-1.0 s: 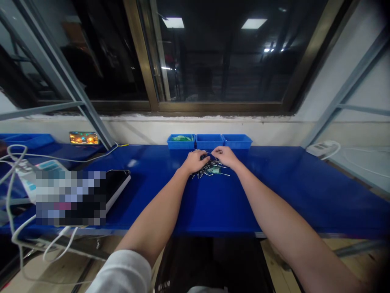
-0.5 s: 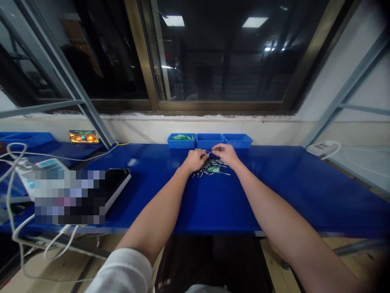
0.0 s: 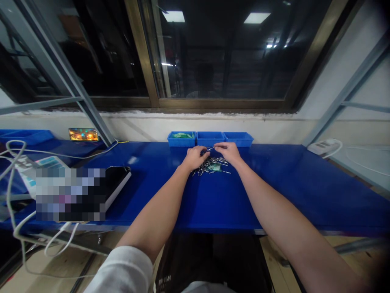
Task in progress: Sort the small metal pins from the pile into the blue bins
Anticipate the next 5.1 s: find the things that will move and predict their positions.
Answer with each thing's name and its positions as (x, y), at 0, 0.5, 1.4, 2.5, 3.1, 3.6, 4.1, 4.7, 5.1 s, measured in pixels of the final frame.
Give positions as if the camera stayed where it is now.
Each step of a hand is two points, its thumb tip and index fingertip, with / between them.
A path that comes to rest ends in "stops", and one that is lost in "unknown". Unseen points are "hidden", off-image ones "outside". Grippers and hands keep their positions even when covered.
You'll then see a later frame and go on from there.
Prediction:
small metal pin: hidden hidden hidden (212, 151) (229, 138) hidden hidden hidden hidden
left hand: (209, 153)/(208, 151) (205, 152)/(203, 148) (209, 158)/(206, 153) (208, 154)/(209, 155) (206, 153)/(205, 148) (206, 155)/(206, 151) (209, 155)/(209, 152) (208, 150)/(207, 147) (205, 151)/(202, 145)
right hand: (216, 148)/(214, 146) (229, 146)/(235, 136) (219, 156)/(220, 154) (214, 152)/(214, 151) (230, 145)/(233, 134) (227, 156)/(225, 155) (216, 154)/(214, 155) (214, 150)/(212, 147) (213, 152)/(218, 135)

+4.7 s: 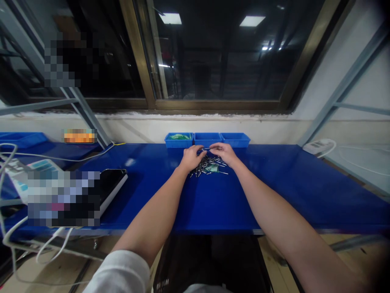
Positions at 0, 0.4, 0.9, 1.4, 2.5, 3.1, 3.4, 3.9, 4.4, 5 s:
small metal pin: hidden hidden hidden (209, 153) (219, 143) hidden hidden hidden hidden hidden
small metal pin: hidden hidden hidden hidden hidden hidden hidden (207, 153) (209, 151) (223, 140)
left hand: (205, 151)/(204, 148) (202, 152)/(199, 146) (203, 154)/(201, 150) (206, 155)/(207, 152) (205, 151)/(203, 148) (203, 155)/(203, 151) (204, 156)/(204, 153) (207, 155)/(208, 157) (206, 153)/(207, 156) (204, 155)/(202, 149)
right hand: (211, 151)/(209, 148) (211, 153)/(215, 136) (219, 159)/(218, 159) (211, 153)/(211, 155) (222, 144)/(221, 142) (218, 157)/(217, 156) (219, 161)/(218, 161) (208, 153)/(210, 154) (211, 151)/(212, 151) (224, 144)/(223, 141)

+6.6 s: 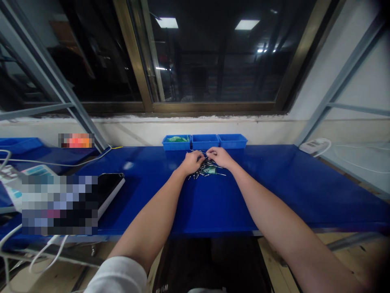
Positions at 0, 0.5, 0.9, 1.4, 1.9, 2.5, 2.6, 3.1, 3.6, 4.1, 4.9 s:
small metal pin: hidden hidden hidden hidden hidden hidden hidden hidden hidden (210, 158) (215, 144)
left hand: (204, 158)/(205, 160) (201, 156)/(203, 156) (200, 157)/(201, 155) (202, 158)/(201, 155) (205, 159)/(204, 154) (204, 155)/(204, 155) (205, 155)/(204, 152) (202, 156)/(201, 152) (202, 157)/(202, 155) (205, 158)/(207, 154) (203, 154)/(203, 150)
right hand: (207, 154)/(207, 157) (212, 152)/(210, 149) (213, 155)/(214, 139) (216, 153)/(213, 151) (210, 157)/(211, 159) (210, 152)/(211, 154) (213, 149)/(213, 150) (224, 149)/(225, 137) (218, 165)/(219, 165) (211, 159)/(212, 162) (218, 146)/(219, 144)

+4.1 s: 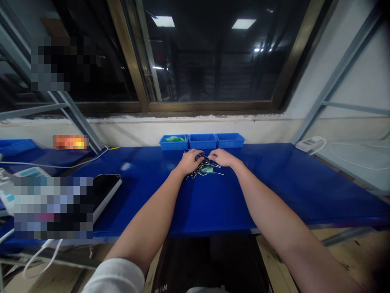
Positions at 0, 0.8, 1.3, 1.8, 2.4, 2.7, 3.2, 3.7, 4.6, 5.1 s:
small metal pin: (207, 157) (213, 143) hidden hidden hidden hidden hidden hidden hidden hidden
right hand: (209, 158)/(210, 161) (216, 146)/(216, 143) (220, 150)/(219, 146) (217, 164)/(216, 164) (205, 155)/(206, 155) (208, 154)/(208, 155) (218, 148)/(220, 137) (209, 159)/(209, 160) (209, 154)/(208, 156) (204, 153)/(206, 155)

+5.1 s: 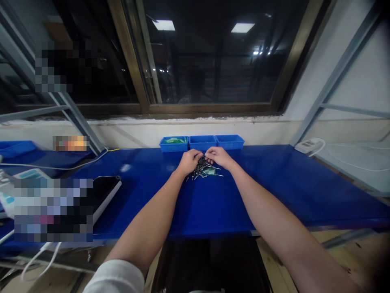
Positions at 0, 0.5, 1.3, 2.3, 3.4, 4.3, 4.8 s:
small metal pin: (204, 155) (212, 147) hidden hidden hidden hidden hidden
small metal pin: hidden hidden hidden hidden (205, 154) (210, 136) hidden
left hand: (202, 154)/(204, 155) (201, 155)/(199, 151) (201, 159)/(200, 154) (204, 158)/(201, 153) (203, 155)/(205, 155) (201, 155)/(197, 150) (203, 181)/(196, 159)
right hand: (204, 155)/(206, 157) (215, 149)/(214, 147) (209, 156)/(212, 139) (211, 161)/(209, 162) (206, 154)/(205, 156) (208, 144)/(210, 134) (213, 175)/(219, 156)

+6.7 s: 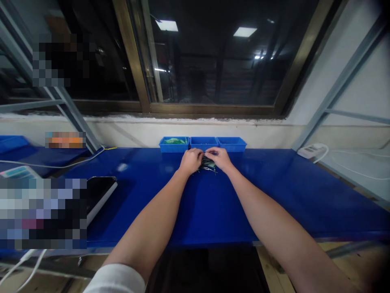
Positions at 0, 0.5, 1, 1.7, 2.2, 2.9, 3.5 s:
small metal pin: (205, 152) (207, 152) (218, 141) hidden hidden hidden hidden
left hand: (203, 155)/(204, 155) (206, 154)/(206, 154) (195, 151)/(195, 148) (198, 156)/(196, 154) (198, 151)/(198, 148) (204, 155)/(205, 156) (204, 154)/(204, 152)
right hand: (206, 154)/(206, 153) (210, 152)/(208, 152) (221, 147)/(220, 142) (218, 157)/(222, 159) (215, 155)/(216, 158) (207, 153)/(207, 151) (209, 153)/(207, 150)

